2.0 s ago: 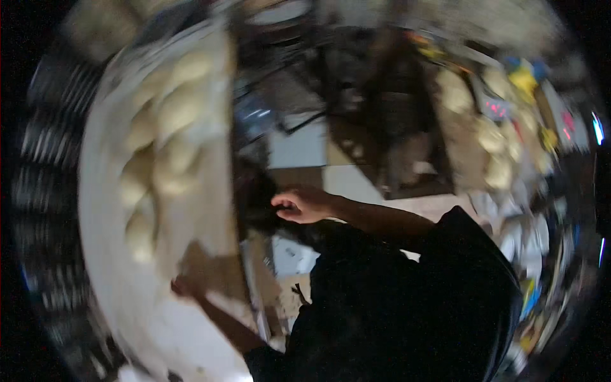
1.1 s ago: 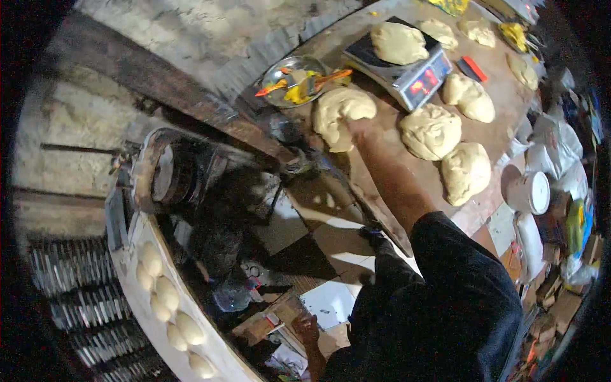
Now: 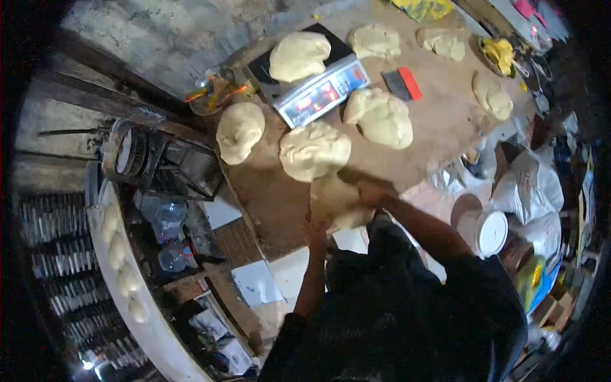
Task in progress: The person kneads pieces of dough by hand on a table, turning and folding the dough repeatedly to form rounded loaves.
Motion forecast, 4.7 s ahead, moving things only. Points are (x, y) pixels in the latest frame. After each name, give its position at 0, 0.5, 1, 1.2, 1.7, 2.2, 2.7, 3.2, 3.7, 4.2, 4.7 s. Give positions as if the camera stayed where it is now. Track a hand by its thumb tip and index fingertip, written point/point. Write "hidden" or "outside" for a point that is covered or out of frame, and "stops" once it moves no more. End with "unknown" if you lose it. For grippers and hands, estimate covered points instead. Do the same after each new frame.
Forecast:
pale dough piece: (336, 201) (491, 124) (451, 139) (456, 111) (444, 117) (479, 117) (452, 117) (454, 118) (471, 112) (447, 106) (453, 135)
left hand: (322, 224)/(316, 218) (445, 196)/(424, 161) (400, 159)/(384, 157) (460, 135)/(449, 120) (453, 122)/(436, 109) (489, 138)/(471, 123) (439, 115)/(423, 105) (463, 131)/(451, 117) (481, 142)/(474, 126) (433, 86)/(423, 82) (456, 139)/(446, 129)
right hand: (350, 211)/(341, 196) (518, 116)/(493, 84) (461, 165)/(451, 159) (463, 96)/(461, 94) (451, 123)/(445, 114) (482, 138)/(477, 122) (463, 112)/(459, 104) (459, 127)/(451, 115) (480, 141)/(473, 128) (454, 97)/(454, 92) (462, 141)/(451, 127)

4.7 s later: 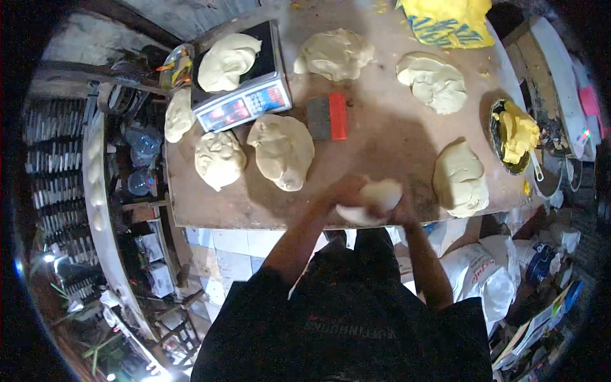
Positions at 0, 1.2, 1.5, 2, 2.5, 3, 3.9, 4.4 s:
pale dough piece: (372, 201) (385, 175) (373, 169) (353, 191) (347, 206) (342, 203) (183, 208) (183, 205)
left hand: (370, 207)/(372, 188) (377, 187)/(367, 151) (356, 176)/(349, 140) (350, 198)/(345, 163) (351, 191)/(343, 172) (332, 206)/(317, 182) (188, 223)/(183, 219) (199, 225)/(196, 226)
right hand: (380, 211)/(384, 187) (394, 134)/(399, 127) (386, 151)/(385, 145) (356, 176)/(355, 169) (341, 181)/(340, 172) (373, 176)/(375, 173) (205, 197)/(213, 187) (212, 151)/(217, 144)

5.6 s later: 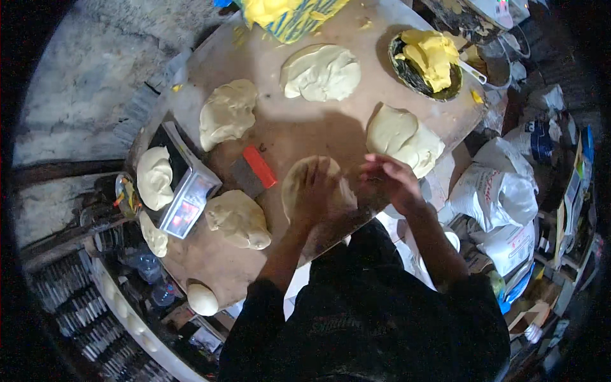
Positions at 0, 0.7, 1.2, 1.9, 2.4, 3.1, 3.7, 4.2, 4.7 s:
pale dough piece: (316, 189) (315, 229) (328, 209) (315, 229) (330, 215) (327, 179) (320, 211) (321, 163) (316, 185)
left hand: (349, 203)/(335, 172) (336, 261)/(323, 242) (325, 224)/(309, 203) (335, 241)/(325, 229) (348, 263)/(340, 237) (343, 183)/(337, 154) (335, 240)/(330, 224) (307, 157)/(295, 140) (314, 193)/(292, 167)
right hand: (383, 180)/(362, 166) (336, 248)/(327, 234) (353, 216)/(341, 202) (333, 241)/(324, 218) (353, 259)/(344, 237) (328, 188)/(334, 168) (338, 245)/(328, 223) (316, 140)/(323, 117) (328, 154)/(326, 148)

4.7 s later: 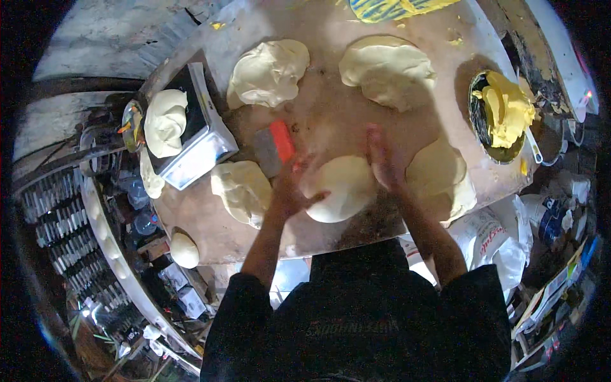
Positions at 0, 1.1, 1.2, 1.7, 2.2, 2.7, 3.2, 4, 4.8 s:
pale dough piece: (340, 189) (326, 240) (322, 234) (296, 226) (201, 242) (209, 243) stops
pale dough piece: (242, 192) (242, 192) (242, 192) (242, 192) (242, 192) (242, 192) (242, 192) (242, 211) (239, 169)
red-handled dough scraper: (275, 147) (275, 147) (275, 147) (275, 147) (275, 147) (276, 149) (351, 121) (351, 134) (351, 134)
left hand: (334, 196)/(321, 159) (327, 239)/(313, 211) (317, 235)/(299, 213) (293, 248)/(281, 216) (206, 254)/(197, 240) (207, 263)/(195, 259) (257, 255)/(248, 251) (243, 283)/(237, 282) (267, 175)/(244, 151)
right hand: (365, 161)/(363, 151) (311, 211)/(311, 195) (312, 216)/(315, 201) (310, 196)/(308, 193) (206, 216)/(212, 214) (308, 166)/(309, 148) (340, 159)/(342, 136) (293, 252)/(281, 242) (268, 205)/(270, 171)

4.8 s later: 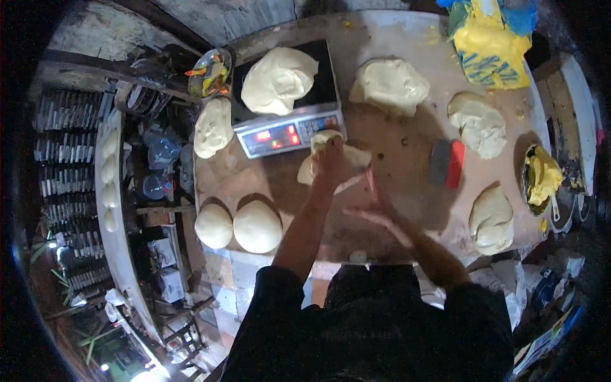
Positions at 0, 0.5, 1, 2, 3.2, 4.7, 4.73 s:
pale dough piece: (331, 159) (328, 216) (369, 224) (352, 243) (350, 238) (354, 240) (352, 245)
left hand: (363, 174)/(344, 145) (332, 256)/(324, 240) (353, 250)/(344, 234) (351, 260)/(349, 239) (367, 255)/(368, 231) (367, 255)/(369, 230) (365, 261)/(369, 235)
right hand: (351, 204)/(366, 172) (344, 245)/(336, 228) (381, 249)/(380, 221) (351, 270)/(354, 243) (358, 235)/(361, 216) (362, 246)/(360, 224) (359, 255)/(355, 232)

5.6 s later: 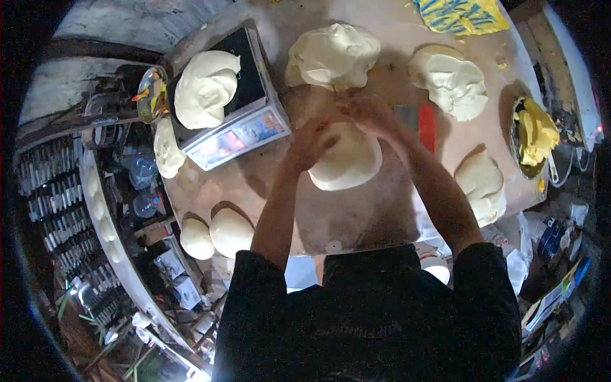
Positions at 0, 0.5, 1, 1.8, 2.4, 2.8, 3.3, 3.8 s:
pale dough piece: (345, 158) (335, 178) (330, 217) (329, 212) (267, 190) (275, 170) (232, 191) (174, 223)
pale dough piece: (168, 148) (168, 148) (168, 148) (168, 148) (168, 148) (168, 148) (168, 148) (121, 171)
left hand: (331, 154)/(316, 130) (333, 189)/(318, 154) (338, 226)/(323, 190) (313, 219)/(302, 202) (261, 211)/(246, 194) (267, 181)/(253, 175) (195, 232)/(188, 224) (172, 228)/(178, 213)
right hand: (350, 118)/(347, 110) (343, 155)/(341, 142) (331, 196)/(334, 179) (335, 177)/(334, 165) (299, 169)/(292, 164) (288, 154)/(296, 147) (187, 154)/(198, 141) (129, 154)/(121, 146)

